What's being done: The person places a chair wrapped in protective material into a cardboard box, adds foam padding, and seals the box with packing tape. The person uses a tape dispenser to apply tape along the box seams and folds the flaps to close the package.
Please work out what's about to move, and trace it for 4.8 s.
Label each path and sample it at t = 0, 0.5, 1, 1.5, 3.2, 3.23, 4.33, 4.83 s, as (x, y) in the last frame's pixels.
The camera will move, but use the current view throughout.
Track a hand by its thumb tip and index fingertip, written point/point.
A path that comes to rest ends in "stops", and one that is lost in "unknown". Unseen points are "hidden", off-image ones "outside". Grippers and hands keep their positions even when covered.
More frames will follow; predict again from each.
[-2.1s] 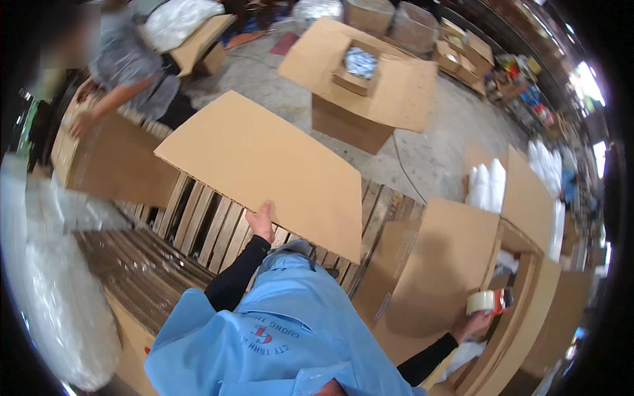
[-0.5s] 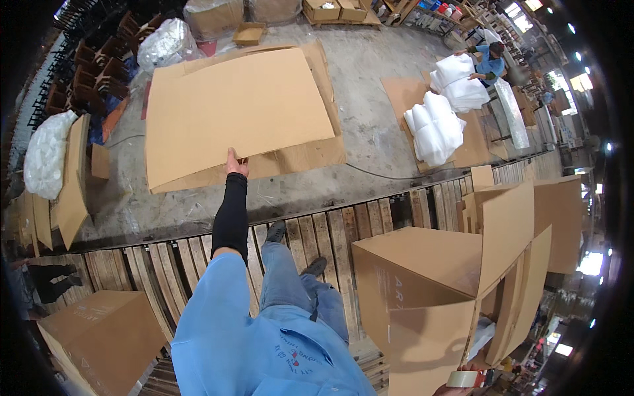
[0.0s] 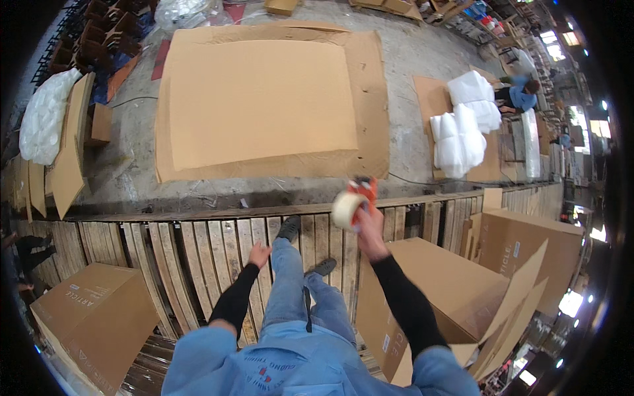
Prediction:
orange tape dispenser with tape roll: (354, 204) (271, 94) stops
large open cardboard box containing a wrapped chair: (461, 312) (461, 312) (461, 312) (461, 312) (442, 322) (441, 322) (469, 359) (463, 354)
left hand: (269, 246)/(260, 246) (232, 322)/(232, 323) (236, 211)/(230, 207) (478, 324)/(489, 319) (462, 362)/(462, 359) (462, 362)/(459, 359) (474, 326)/(471, 327) (458, 341)/(455, 340)
right hand: (355, 209)/(354, 199) (274, 108)/(276, 111) (349, 261)/(349, 254) (438, 387)/(444, 384) outside outside outside (419, 380)/(426, 371)

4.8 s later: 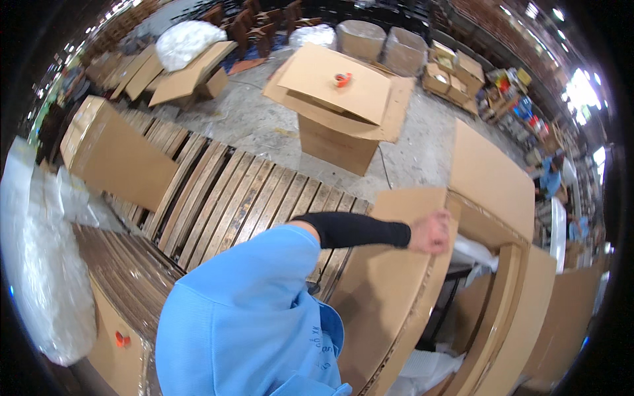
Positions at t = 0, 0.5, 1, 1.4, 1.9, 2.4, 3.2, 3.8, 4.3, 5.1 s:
large open cardboard box containing a wrapped chair: (451, 297) (445, 231) (426, 328) stops
short cardboard edge protector: hidden hidden hidden hidden (131, 79) (153, 95) (353, 231) (446, 352) (431, 371) outside
short cardboard edge protector: hidden hidden hidden hidden (131, 80) (153, 96) (374, 226) (444, 348) stops
long cardboard edge protector: hidden hidden hidden hidden (150, 80) (171, 105) (278, 210) (458, 279) (459, 263) (486, 327)
long cardboard edge protector: hidden hidden hidden hidden (150, 81) (170, 106) (279, 205) (458, 276) (459, 261) (487, 326)
left hand: (442, 251)/(437, 247) (307, 222)/(308, 215) (154, 148)/(158, 151) (116, 121)/(117, 131) (125, 80)/(128, 92) (153, 93)/(161, 92) (355, 224)/(397, 218) (493, 311)/(498, 293) (486, 264)/(489, 245) outside
right hand: (373, 377)/(387, 372) (405, 288)/(416, 277) (250, 161)/(254, 158) (220, 126)/(221, 125) (231, 109)/(234, 107) (184, 106)/(199, 92) (292, 209)/(353, 243) (442, 349)/(442, 345) (421, 371)/(426, 365) outside

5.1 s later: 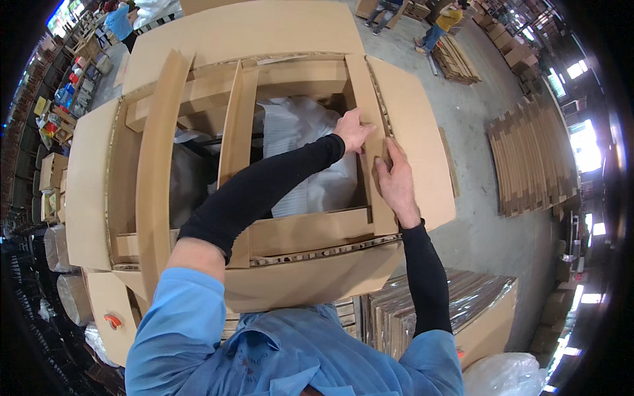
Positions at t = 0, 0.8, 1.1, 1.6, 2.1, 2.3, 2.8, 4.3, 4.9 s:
short cardboard edge protector: (374, 144) (371, 141) (366, 126) stops
short cardboard edge protector: (237, 153) (237, 153) (233, 169) (245, 160) (96, 193) (117, 199) (118, 202) (117, 197) (129, 209)
long cardboard edge protector: (156, 178) (156, 178) (162, 199) (187, 210) (192, 222) stops
long cardboard edge protector: (154, 178) (154, 178) (160, 200) (189, 212) (192, 223) stops
left hand: (375, 127)/(369, 119) (158, 97)/(141, 72) (157, 181)/(162, 167) (169, 174)/(168, 150) (147, 234)/(138, 199) (133, 227)/(138, 205) (126, 256)/(116, 249) (111, 194)/(97, 171) (141, 200)/(131, 185)
right hand: (375, 160)/(390, 138) (348, 149)/(365, 117) (259, 135)/(250, 149) (290, 104)/(277, 101) (129, 118)/(135, 121) (137, 128)/(142, 134) (130, 143)/(135, 143) (157, 259)/(160, 243) (160, 264)/(167, 259)

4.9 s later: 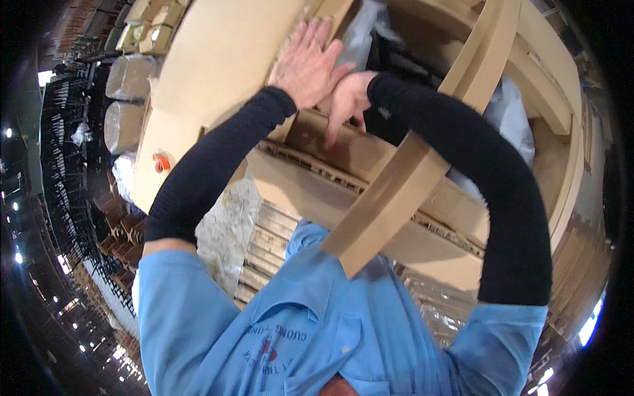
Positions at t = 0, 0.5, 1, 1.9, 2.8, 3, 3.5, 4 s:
short cardboard edge protector: (309, 59) (301, 64) (312, 53) (309, 28) stops
long cardboard edge protector: (431, 144) (431, 144) (431, 144) (452, 130) (474, 24) (483, 32) (473, 43) (473, 43)
long cardboard edge protector: (433, 146) (433, 146) (433, 146) (460, 138) (348, 87) (351, 90) (320, 109) (321, 118)
left hand: (343, 60)/(336, 35) (321, 78)/(327, 60) (360, 52)/(344, 24) (454, 48)/(454, 50) (317, 46)/(325, 44) (315, 47)/(326, 42) (283, 53)/(296, 49) (287, 54)/(296, 51)
right hand: (323, 149)/(320, 142) (331, 152)/(320, 144) (332, 152)/(331, 117) (466, 124)/(470, 76) (524, 64)/(510, 36) (523, 60)/(511, 36) (505, 24)/(519, 1) (510, 5)/outside

